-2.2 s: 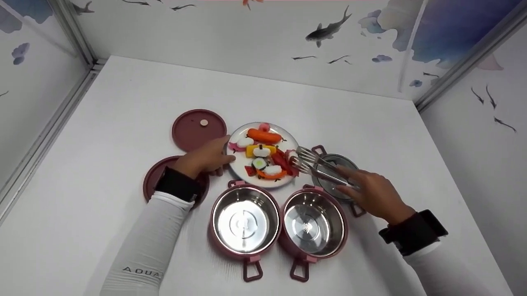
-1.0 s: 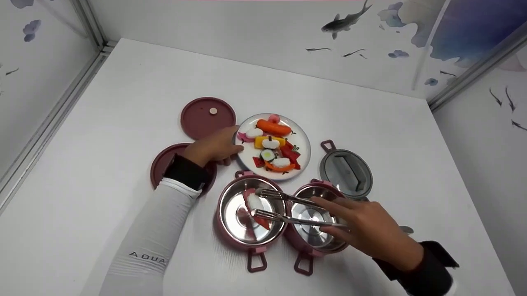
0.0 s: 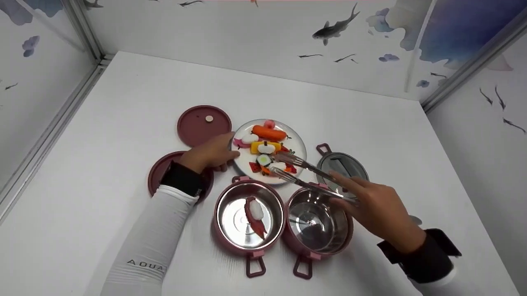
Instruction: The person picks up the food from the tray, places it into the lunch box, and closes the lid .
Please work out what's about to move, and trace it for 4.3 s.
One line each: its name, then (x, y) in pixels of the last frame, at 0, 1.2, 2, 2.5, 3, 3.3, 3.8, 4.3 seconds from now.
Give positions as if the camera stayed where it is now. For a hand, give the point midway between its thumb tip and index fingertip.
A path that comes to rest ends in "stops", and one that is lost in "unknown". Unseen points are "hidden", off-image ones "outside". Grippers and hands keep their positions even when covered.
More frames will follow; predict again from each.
metal tongs: (324, 182) (329, 176) (305, 219) (301, 221) (309, 205) (314, 179) (307, 158) (308, 155)
dark red tapered food piece: (285, 160) (289, 155) (245, 202) (239, 212) (234, 219) stops
right hand: (334, 189) (333, 177) (311, 222) (307, 225) (317, 211) (321, 185) (312, 162) (312, 159)

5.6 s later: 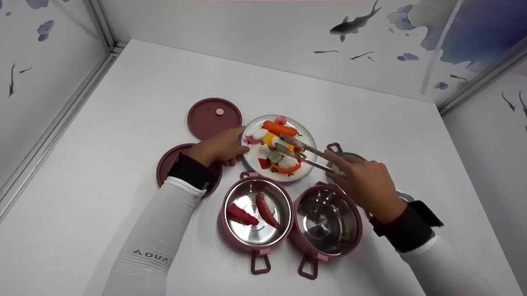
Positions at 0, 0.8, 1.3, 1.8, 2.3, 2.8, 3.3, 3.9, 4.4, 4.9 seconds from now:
metal tongs: (324, 162) (319, 223) (322, 213) (335, 165) (332, 159) (331, 160) (335, 162) (330, 191) (311, 227) (313, 233)
yellow egg sushi: (278, 144) (258, 204) (252, 208) stops
flat red meat slice: (293, 147) (293, 147) (293, 147) (293, 147) (293, 147) (289, 142) (296, 141) (278, 162) (249, 213) (248, 234)
right hand: (328, 166) (328, 228) (330, 218) (343, 173) (337, 165) (335, 165) (342, 169) (338, 197) (319, 232) (322, 238)

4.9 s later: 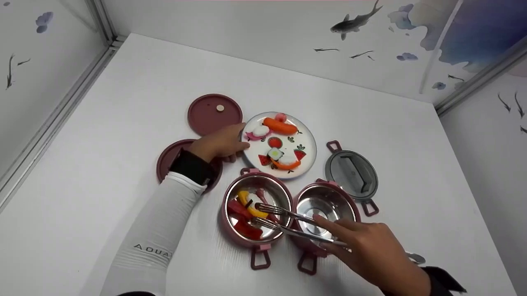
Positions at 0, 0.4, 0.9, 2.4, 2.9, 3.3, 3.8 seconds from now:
metal tongs: (313, 229) (321, 206) (328, 173) (331, 168) (338, 176) (356, 209) (378, 231)
orange salmon sushi: (287, 162) (287, 162) (287, 162) (290, 159) (293, 155) (308, 181) (328, 199)
right hand: (321, 234) (329, 211) (333, 177) (332, 175) (346, 183) (370, 217) (384, 239)

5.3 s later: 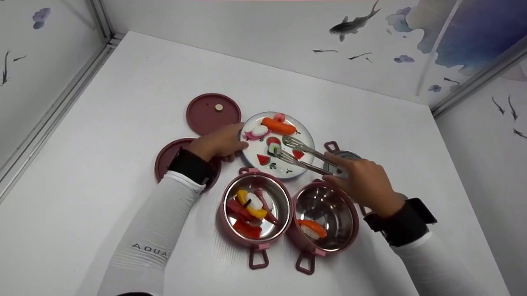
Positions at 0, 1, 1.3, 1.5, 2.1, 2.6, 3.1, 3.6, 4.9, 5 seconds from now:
metal tongs: (324, 164) (321, 163) (327, 171) (336, 182) (359, 224) (367, 233) (365, 213) (347, 164) (315, 130) (315, 131)
cucumber maki roll: (274, 149) (276, 148) (282, 152) (288, 158) (307, 192) (305, 208) (311, 208) stops
right hand: (327, 170) (320, 166) (330, 176) (341, 189) (366, 231) (374, 238) (372, 219) (352, 170) (317, 135) (316, 135)

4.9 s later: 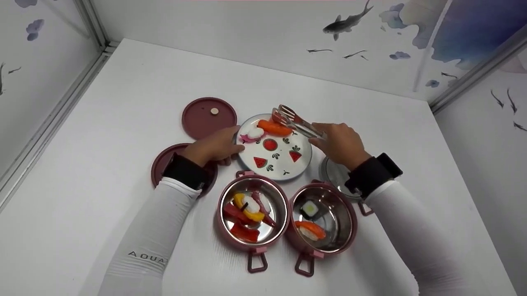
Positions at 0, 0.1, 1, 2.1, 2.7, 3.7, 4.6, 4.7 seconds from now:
metal tongs: (311, 131) (312, 131) (329, 150) (363, 235) (350, 200) (315, 139) stops
small pink round food piece: (275, 118) (275, 118) (291, 129) (298, 213) stops
right hand: (314, 135) (312, 136) (335, 156) (367, 241) (358, 207) (316, 143) stops

